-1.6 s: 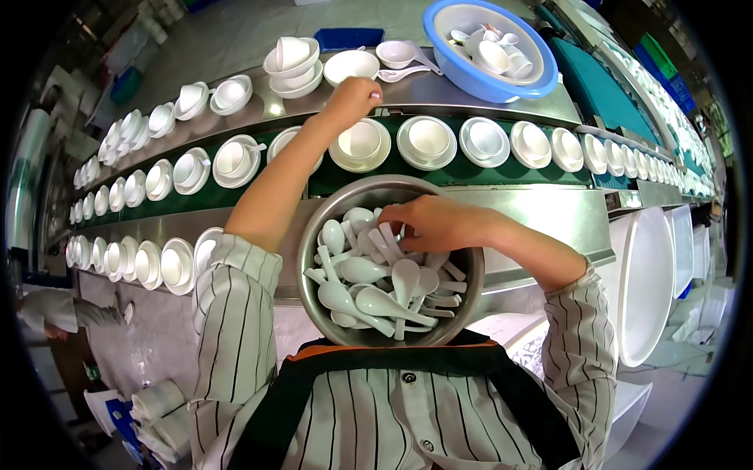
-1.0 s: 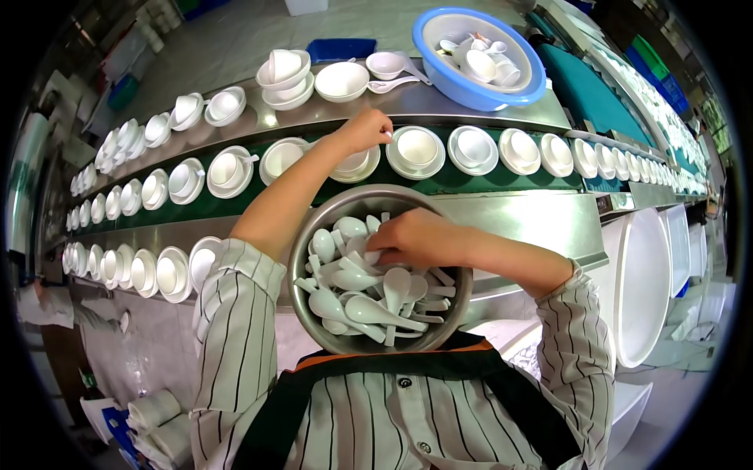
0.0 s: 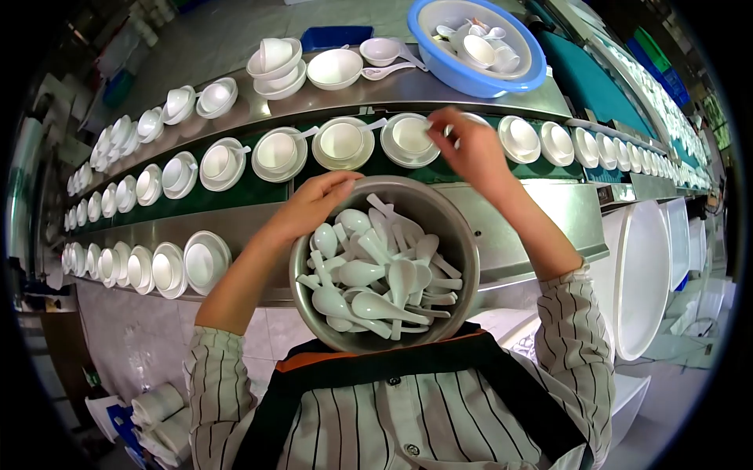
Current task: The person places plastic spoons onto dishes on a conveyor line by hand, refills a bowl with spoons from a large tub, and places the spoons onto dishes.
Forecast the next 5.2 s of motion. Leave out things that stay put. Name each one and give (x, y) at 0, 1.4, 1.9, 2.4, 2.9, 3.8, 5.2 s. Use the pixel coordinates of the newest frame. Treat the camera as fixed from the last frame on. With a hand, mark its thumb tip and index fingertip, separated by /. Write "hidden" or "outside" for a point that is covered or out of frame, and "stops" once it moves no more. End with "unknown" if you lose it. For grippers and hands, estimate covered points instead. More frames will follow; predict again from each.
steel bowl of spoons: (385, 266) (471, 243) (526, 239) (535, 241) stops
white plastic spoon: hidden hidden (573, 186) (523, 127) (531, 130) stops
white plastic spoon: hidden hidden hidden hidden hidden (549, 163) (583, 138)
white plastic spoon: hidden hidden hidden hidden hidden (545, 177) (586, 155)
left hand: (354, 183)/(364, 181) (452, 182)/(452, 183) (522, 181)/(520, 185) (572, 226)/(571, 203) (550, 243)/(549, 231) (565, 159)/(561, 160) (613, 158)/(604, 155)
right hand: (431, 144)/(434, 121) (515, 252)/(506, 243) (595, 182)/(587, 181) (539, 125)/(533, 119) (575, 248)/(576, 226) (611, 225)/(613, 216) (593, 130)/(592, 126)

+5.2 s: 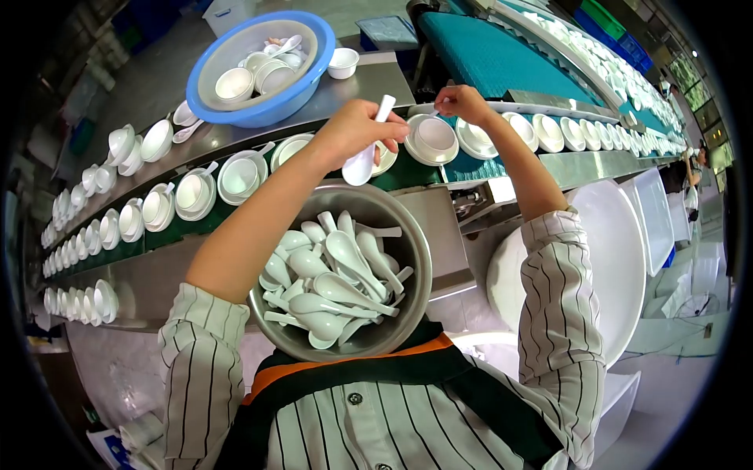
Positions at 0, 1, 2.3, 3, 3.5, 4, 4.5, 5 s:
white plastic spoon: (369, 143) (481, 116) (486, 112) stops
white plastic spoon: hidden hidden hidden (357, 203) (499, 86) (524, 118) stops
white plastic spoon: hidden hidden hidden hidden (362, 153) (468, 122) (544, 94) hidden
bunch of white plastic spoons: hidden hidden (299, 218) (337, 232) (358, 146) (462, 120) (503, 134) (524, 117)
left hand: (407, 131)/(403, 132) (335, 266)/(353, 245) (308, 185)/(317, 183) (351, 252)/(351, 233) (390, 133)/(383, 135) (499, 116)/(487, 116) (519, 115)/(520, 132) (545, 113)/(538, 121)
right hand: (438, 103)/(437, 99) (484, 105)/(483, 99) (340, 250)/(343, 205) (364, 211)/(373, 217) (520, 82)/(514, 80) (514, 95)/(515, 86) (556, 86)/(556, 86) (549, 90)/(546, 94)

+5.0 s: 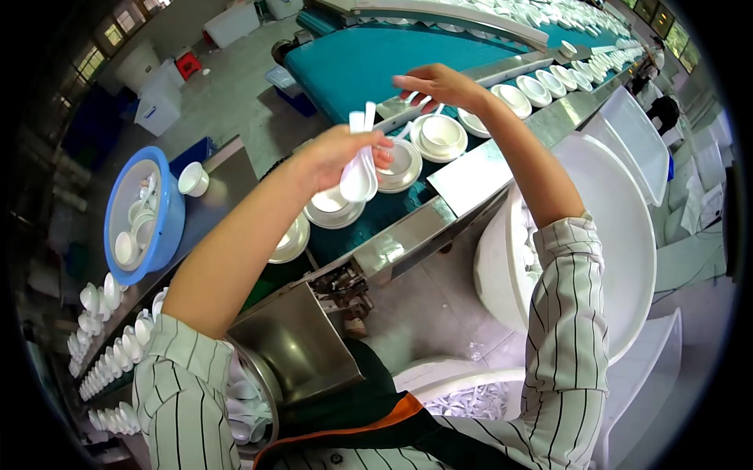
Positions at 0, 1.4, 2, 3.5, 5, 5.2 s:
steel bowl of spoons: (221, 397) (221, 397) (221, 397) (233, 386) (270, 385) (270, 385)
bunch of white plastic spoons: (359, 159) (360, 168) (200, 258) hidden hidden hidden
white plastic spoon: hidden (406, 144) (507, 71) hidden hidden hidden
left hand: (384, 135)/(391, 147) (388, 132)/(399, 153) (209, 223)/(225, 243) (180, 377)/(192, 369) (250, 421)/(227, 378) (262, 416)/(231, 373)
right hand: (397, 88)/(408, 90) (423, 88)/(420, 96) (514, 53)/(512, 57) (244, 368)/(225, 324) (269, 428)/(248, 375) (275, 422)/(244, 377)

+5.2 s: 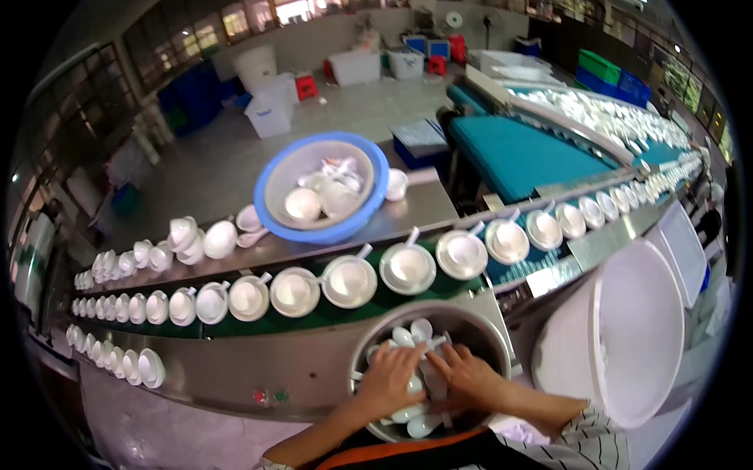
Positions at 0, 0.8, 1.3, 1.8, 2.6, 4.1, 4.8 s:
white plastic spoon: hidden (420, 360) (421, 359) (421, 358) (387, 343) (421, 278) (439, 256)
white plastic spoon: hidden hidden hidden hidden (449, 345) hidden (391, 271)
left hand: (425, 396)/(425, 343) (422, 369)/(421, 358) (419, 369)/(420, 356) (419, 369)/(420, 355) (390, 340)/(399, 329) (420, 280)/(425, 263) (407, 348)/(412, 326)
right hand: (433, 404)/(430, 352) (436, 376)/(435, 348) (436, 375)/(432, 347) (437, 374)/(434, 346) (454, 338)/(451, 317) (443, 239)/(436, 243) (451, 248)/(446, 235)

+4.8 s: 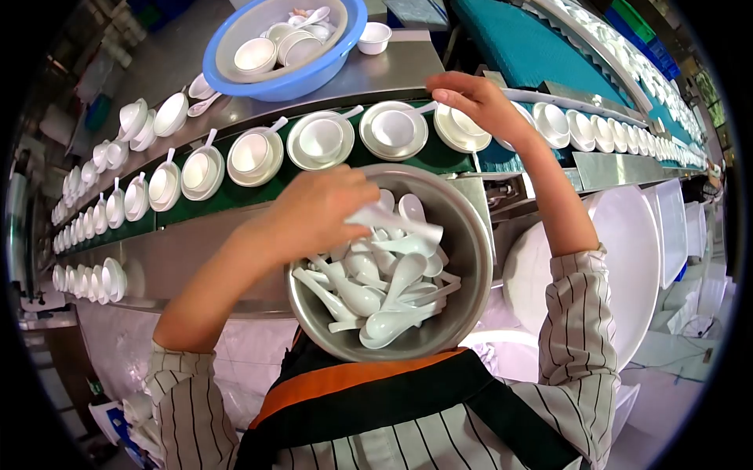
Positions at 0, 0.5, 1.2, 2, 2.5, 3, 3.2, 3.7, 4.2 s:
white plastic spoon: (394, 222) (438, 83) hidden hidden (189, 178) stops
white plastic spoon: hidden hidden (367, 109) (338, 129) (319, 142) stops
white plastic spoon: hidden hidden hidden (351, 119) (388, 115) (351, 122) (332, 127) stops
white plastic spoon: hidden hidden hidden hidden hidden (381, 182) (384, 73) (365, 123) (365, 123)
left hand: (363, 230)/(372, 199) (373, 250)/(379, 221) (363, 155)/(349, 130) (334, 132)/(323, 117) (367, 220)/(369, 210) (361, 169)/(350, 160) (370, 209)/(369, 194) (335, 239)/(340, 228) (371, 259)/(371, 247)
right hand: (436, 101)/(431, 87) (462, 87)/(455, 78) (381, 127)/(378, 117) (390, 112)/(381, 108) (394, 110)/(393, 99) (377, 146)/(372, 141) (412, 62)/(409, 59) (384, 119)/(392, 109) (426, 244)/(413, 225)

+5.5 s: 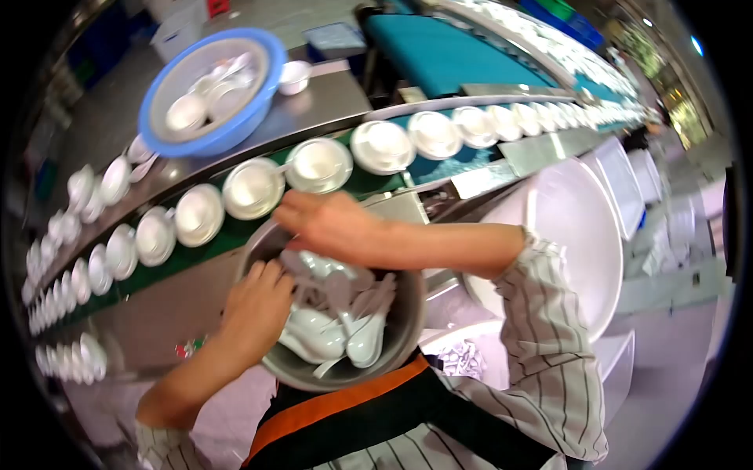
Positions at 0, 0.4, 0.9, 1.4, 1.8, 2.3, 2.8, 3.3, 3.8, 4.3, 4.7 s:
white plastic spoon: hidden hidden (187, 311) (136, 238) (119, 250) hidden hidden hidden hidden hidden hidden
white plastic spoon: hidden hidden hidden (197, 335) (138, 197) (196, 202) (164, 220) (164, 220) hidden hidden hidden
white plastic spoon: hidden hidden hidden hidden hidden (256, 301) (197, 189) (166, 237) hidden hidden hidden
white plastic spoon: hidden hidden hidden hidden hidden hidden hidden (159, 173) (202, 200) (172, 225) (172, 225)
white plastic spoon: hidden hidden hidden hidden hidden hidden hidden hidden (200, 202) (204, 206) (176, 224)
white plastic spoon: hidden hidden hidden hidden hidden hidden hidden hidden (233, 281) (229, 289) (243, 304)
left hand: (292, 309)/(290, 286) (329, 355)/(310, 335) (229, 353)/(228, 348) (176, 345)/(186, 334) (125, 207)/(120, 206) (190, 199)/(192, 183) (215, 326)/(215, 320) (146, 168)/(144, 163) (207, 197)/(206, 181) (217, 293)/(215, 286) (240, 299)/(244, 292)
right hand: (299, 253)/(294, 225) (326, 290)/(319, 284) (224, 286)/(230, 283) (153, 231)/(146, 221) (252, 311)/(242, 306) (277, 301)/(267, 294) (196, 191)/(202, 181) (263, 291)/(261, 286) (232, 190)/(249, 196) (222, 198)/(217, 185) (301, 298)/(298, 291)

